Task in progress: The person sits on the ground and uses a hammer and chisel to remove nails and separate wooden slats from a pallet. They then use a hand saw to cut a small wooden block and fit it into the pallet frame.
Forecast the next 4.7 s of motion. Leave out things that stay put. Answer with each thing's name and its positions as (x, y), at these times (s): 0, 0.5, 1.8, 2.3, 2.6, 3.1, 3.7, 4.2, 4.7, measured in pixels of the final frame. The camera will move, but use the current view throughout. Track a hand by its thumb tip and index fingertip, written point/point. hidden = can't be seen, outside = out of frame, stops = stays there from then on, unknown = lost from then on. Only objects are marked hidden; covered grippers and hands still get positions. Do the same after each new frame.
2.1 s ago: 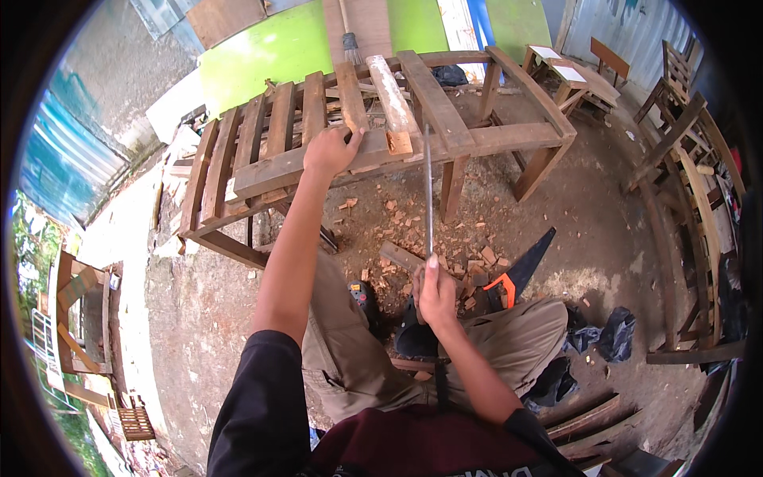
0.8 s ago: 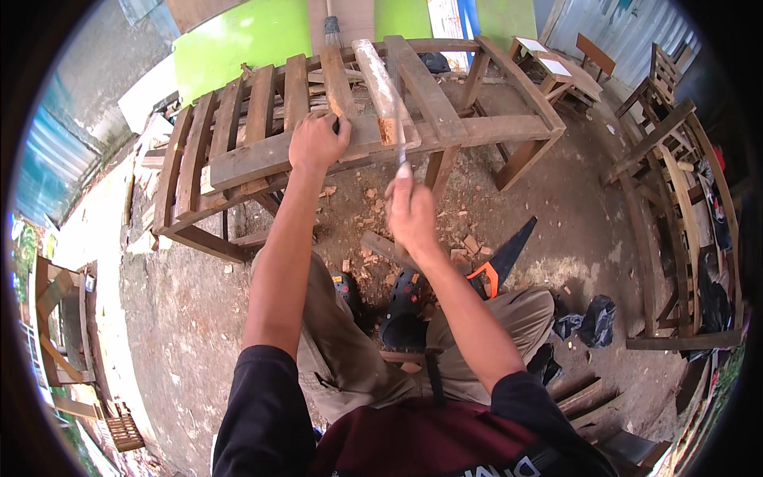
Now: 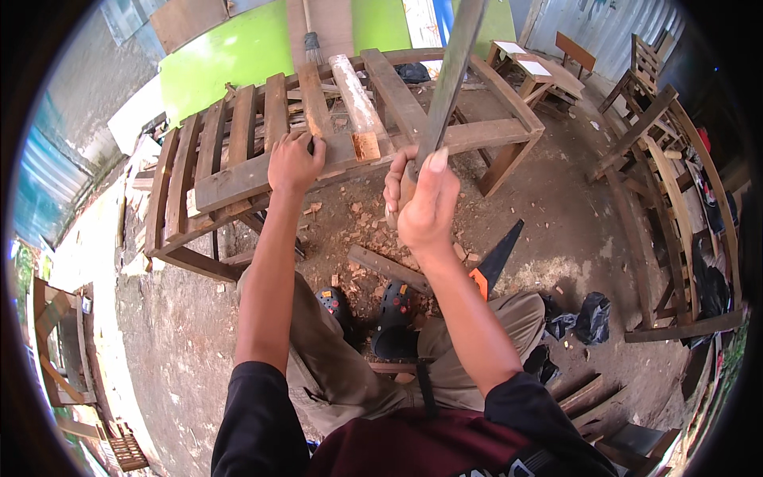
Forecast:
machete with wooden handle: (439, 113) (431, 125) (402, 181) (380, 191) (394, 181) (380, 201) (390, 208) (392, 185) (382, 202)
right hand: (414, 164)/(383, 191) (404, 167)/(377, 197) (401, 192)/(399, 215) (391, 194)/(380, 214) (390, 196)/(380, 218) (383, 209)/(377, 232) (387, 225)/(375, 248) (395, 199)/(386, 222) (393, 203)/(384, 226)

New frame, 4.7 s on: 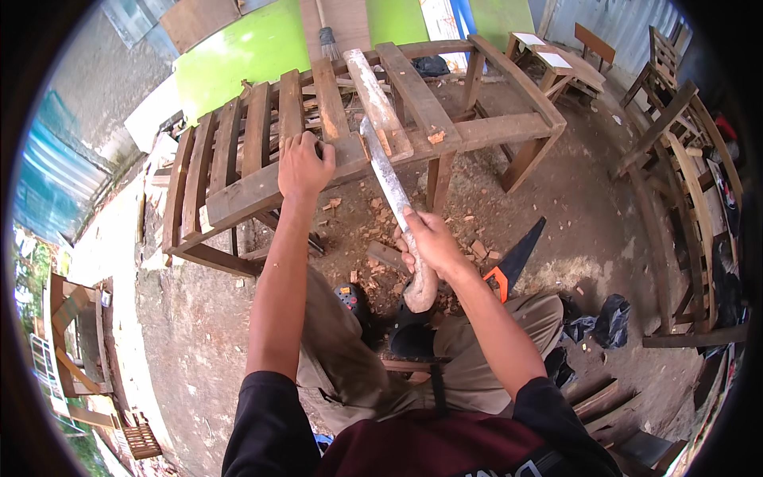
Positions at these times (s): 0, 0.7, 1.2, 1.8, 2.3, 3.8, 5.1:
machete with wooden handle: (398, 200) (382, 183) (380, 181) (398, 164) (381, 166) (465, 269) (465, 269)
brown wooden slat with notched ends: (293, 178) (295, 173) (303, 175) (298, 174) (297, 172) (459, 108) (439, 85)
left hand: (322, 144)/(314, 145) (323, 142)/(313, 146) (324, 147)/(314, 151) (323, 144)/(313, 149) (326, 139)/(312, 146) (369, 127)/(345, 123) (364, 145)/(353, 146)
right hand: (410, 202)/(401, 225) (382, 219)/(389, 170) (382, 221)/(385, 172) (397, 179)/(403, 143) (385, 180)/(382, 145) (464, 194)/(493, 183) (437, 102)/(468, 97)

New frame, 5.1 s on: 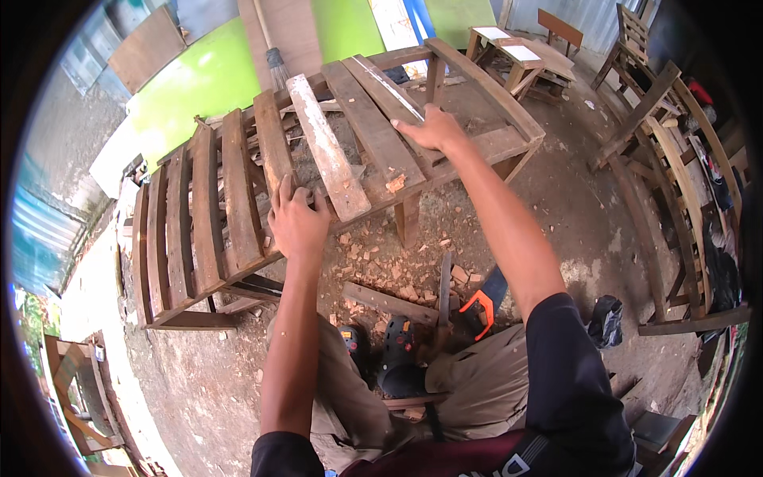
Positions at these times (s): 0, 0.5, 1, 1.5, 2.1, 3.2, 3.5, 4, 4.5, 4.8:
claw hammer with wooden handle: hidden hidden hidden hidden hidden (478, 361) (501, 346) (558, 303) (441, 141) (439, 127)
left hand: (316, 193)/(306, 193) (316, 191)/(306, 191) (319, 191)/(307, 189) (317, 190)/(306, 190) (314, 186)/(303, 186) (478, 338)/(491, 335) (448, 298)/(458, 291) (377, 136)/(364, 121) (367, 135)/(359, 126) (368, 137)/(360, 131)
right hand: (394, 126)/(430, 112) (382, 102)/(421, 86) unknown

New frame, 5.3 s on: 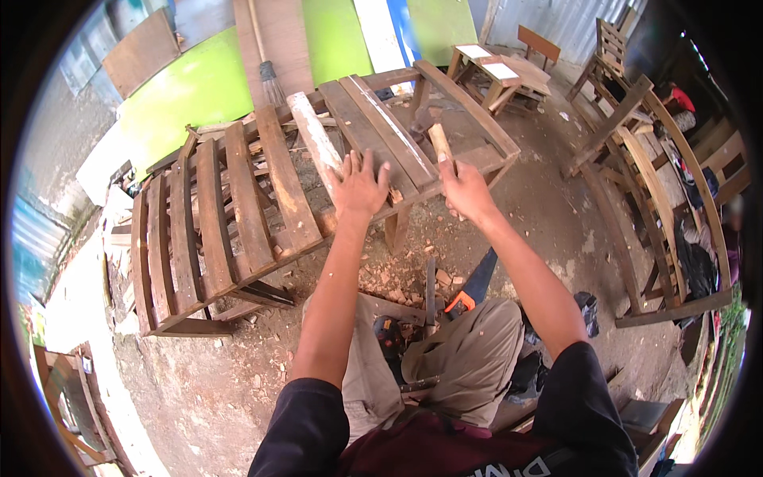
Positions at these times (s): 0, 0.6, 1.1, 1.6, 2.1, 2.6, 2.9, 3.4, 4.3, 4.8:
claw hammer with wooden handle: (439, 143) (366, 64) (351, 71) (357, 63) (378, 55) (399, 106) (404, 103) (440, 148) (452, 134) (474, 299)
left hand: (387, 166)/(368, 148) (418, 187)/(414, 162) unknown
right hand: (440, 159)/(444, 182) (363, 66)/(374, 83) (347, 72)/(364, 87) (350, 64)/(367, 78) (376, 57)/(390, 82) (399, 110)/(411, 133) (408, 104)/(413, 130) (429, 143)/(431, 148) (441, 145)/(448, 156) (458, 308)/(468, 331)

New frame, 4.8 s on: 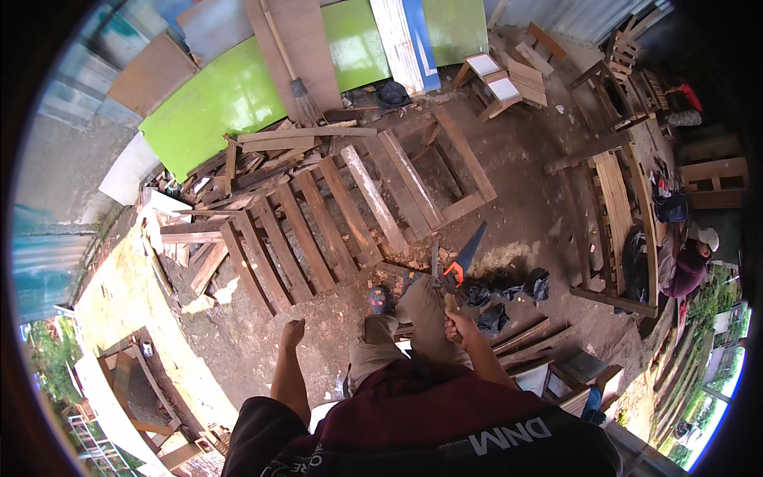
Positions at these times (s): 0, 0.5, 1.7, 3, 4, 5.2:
brown wooden slat with notched ends: (410, 176) (410, 176) (410, 176) (414, 180) (338, 278) (405, 276)
claw hammer with wooden handle: (451, 304) (459, 206) (437, 180) (466, 178) (439, 297) (468, 268)
left hand: (305, 318)/(302, 325) (379, 250)/(370, 247) (408, 179)/(379, 187) (419, 174)/(397, 168) (296, 262)/(315, 248) (380, 268)/(384, 271)
right hand: (445, 307)/(448, 315) (451, 230)/(454, 231) (448, 210)/(449, 209) (470, 211)/(472, 209) (444, 310)/(440, 325) (459, 265)/(465, 256)

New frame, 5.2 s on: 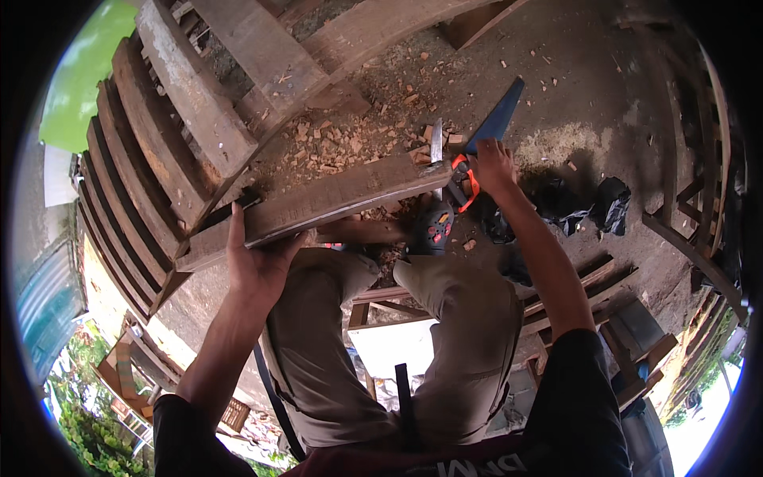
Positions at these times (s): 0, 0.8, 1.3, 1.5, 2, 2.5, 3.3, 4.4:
machete with wooden handle: (436, 155) (422, 131) (463, 108) (522, 83) (448, 232) (397, 319) (348, 280) (307, 240)
brown wooden slat with notched ends: (320, 205) (294, 251) (206, 318) (150, 272) (124, 216) (137, 204) (141, 229) (146, 227)
claw hammer with wooden handle: (491, 167) (494, 127) stops
left hand: (234, 206)/(271, 201) (206, 309)/(207, 251) (189, 368)/(150, 324) (135, 337)/(120, 302) (96, 257)/(115, 226) (122, 241)/(135, 236) (143, 167)/(140, 171) (116, 214)/(130, 215)
right hand: (470, 157)/(481, 140) (416, 159)/(427, 157) (451, 126)/(463, 132) (547, 103)/(527, 108) (461, 255)/(436, 245) (390, 332)/(384, 330) (346, 341)/(340, 306) (297, 299)/(300, 263)

